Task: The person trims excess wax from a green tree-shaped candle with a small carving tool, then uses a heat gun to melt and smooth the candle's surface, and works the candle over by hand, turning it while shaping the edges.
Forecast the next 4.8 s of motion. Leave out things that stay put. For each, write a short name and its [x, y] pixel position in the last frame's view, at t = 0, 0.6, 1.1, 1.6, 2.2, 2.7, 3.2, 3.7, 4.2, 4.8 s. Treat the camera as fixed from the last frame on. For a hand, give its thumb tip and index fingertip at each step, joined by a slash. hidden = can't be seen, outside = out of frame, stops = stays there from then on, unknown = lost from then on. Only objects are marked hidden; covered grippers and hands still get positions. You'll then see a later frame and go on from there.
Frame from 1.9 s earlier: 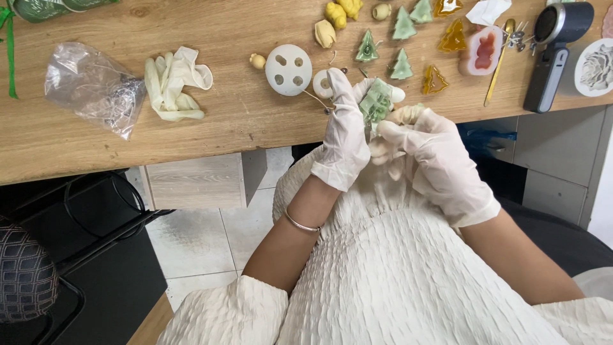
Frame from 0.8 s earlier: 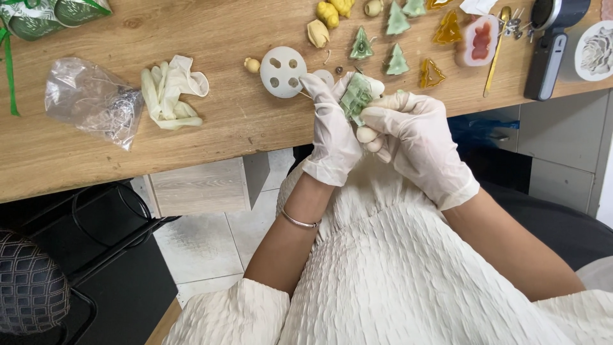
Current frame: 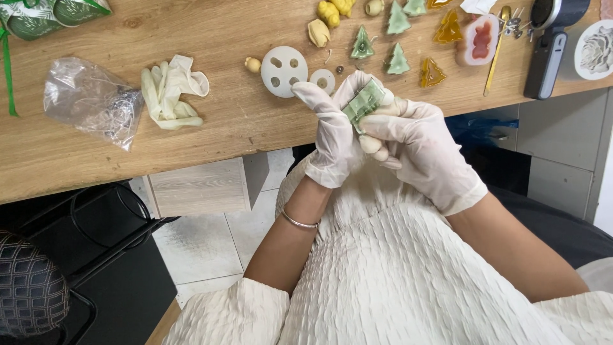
green tree-shaped candle: [363, 103] [381, 115] [373, 103] [347, 92] [329, 85] [333, 81] [330, 78] [329, 81] [338, 85] [350, 76]
left hand: [293, 89]/[373, 85] [315, 92]/[393, 108] [301, 84]/[378, 85] [291, 75]/[355, 67] [272, 64]/[344, 68] [280, 57]/[347, 70] [277, 56]/[341, 68] [278, 54]/[342, 73] [294, 53]/[352, 77] [321, 90]/[305, 57]
right hand: [372, 121]/[373, 122] [386, 132]/[384, 139] [376, 131]/[375, 125] [370, 103]/[365, 101] [357, 90]/[354, 94] [348, 97]/[348, 100] [350, 90]/[347, 97] [341, 91]/[344, 93] [336, 101]/[339, 101] [359, 87]/[360, 90]

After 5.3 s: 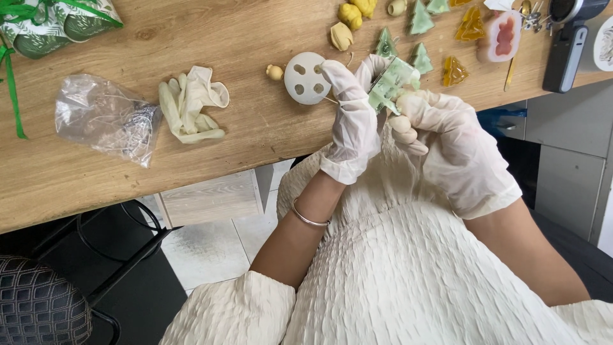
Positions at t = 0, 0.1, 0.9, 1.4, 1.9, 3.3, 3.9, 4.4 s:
green tree-shaped candle: [393, 85] [394, 84] [396, 89] [400, 94] [401, 100] [363, 100] [391, 112] [370, 114]
pale green wax sliver: hidden hidden hidden hidden hidden [388, 93] [405, 101] [411, 106]
left hand: [367, 99]/[357, 67] [376, 103]/[361, 68] [351, 69]/[401, 76] [342, 70]/[406, 83] [350, 70]/[409, 92] [343, 74]/[363, 78] [395, 119]/[396, 96] [382, 114]/[366, 107]
right hand: [409, 107]/[407, 115] [409, 107]/[409, 119] [411, 119]/[414, 119] [406, 119]/[405, 113] [399, 121]/[398, 120] [393, 107]/[395, 96] [403, 106]/[409, 99] [412, 111]/[415, 106]

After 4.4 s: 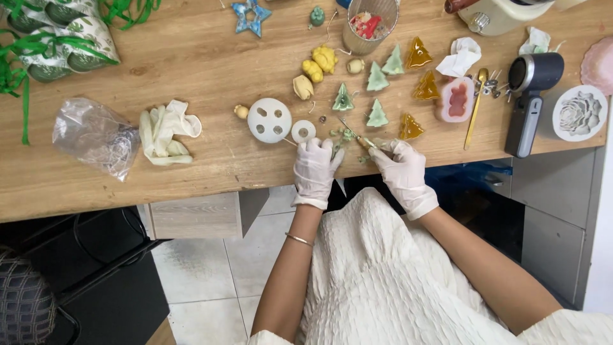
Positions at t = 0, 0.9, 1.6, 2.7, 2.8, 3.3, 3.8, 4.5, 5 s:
left hand: [346, 149]/[332, 142] [340, 162]/[325, 141] [349, 158]/[338, 141] [337, 158]/[326, 136] [338, 157]/[326, 133] [335, 158]/[326, 134] [342, 159]/[331, 133] [356, 160]/[373, 143] [324, 128]/[338, 119]
right hand: [373, 149]/[377, 144] [377, 150]/[381, 140] [380, 153]/[390, 135] [392, 155]/[395, 145] [388, 151]/[392, 141] [359, 151]/[367, 137] [364, 156]/[358, 139] [367, 164]/[356, 155] [374, 151]/[368, 132]

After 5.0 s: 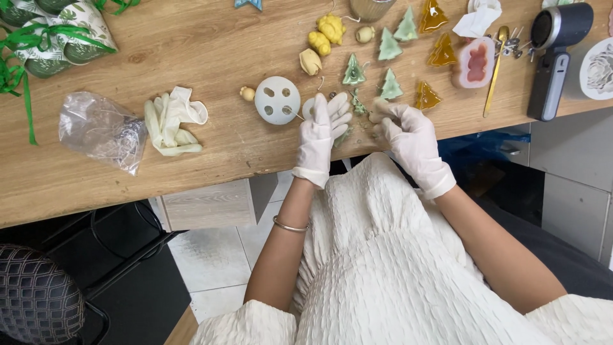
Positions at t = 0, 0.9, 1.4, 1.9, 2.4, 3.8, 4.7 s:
green tree-shaped candle: [342, 137] [347, 129] [350, 124] [342, 138] [311, 122] [330, 129] [308, 135]
left hand: [328, 103]/[342, 93] [346, 140]/[349, 117] [354, 135]/[352, 111] [342, 144]/[337, 115] [305, 129]/[302, 114] [319, 130]/[324, 124] [292, 134]/[306, 123]
right hand: [382, 125]/[375, 104] [388, 129]/[384, 108] [400, 130]/[394, 111] [401, 133]/[396, 115] [397, 132]/[392, 115] [337, 132]/[337, 120] [374, 127]/[360, 110]

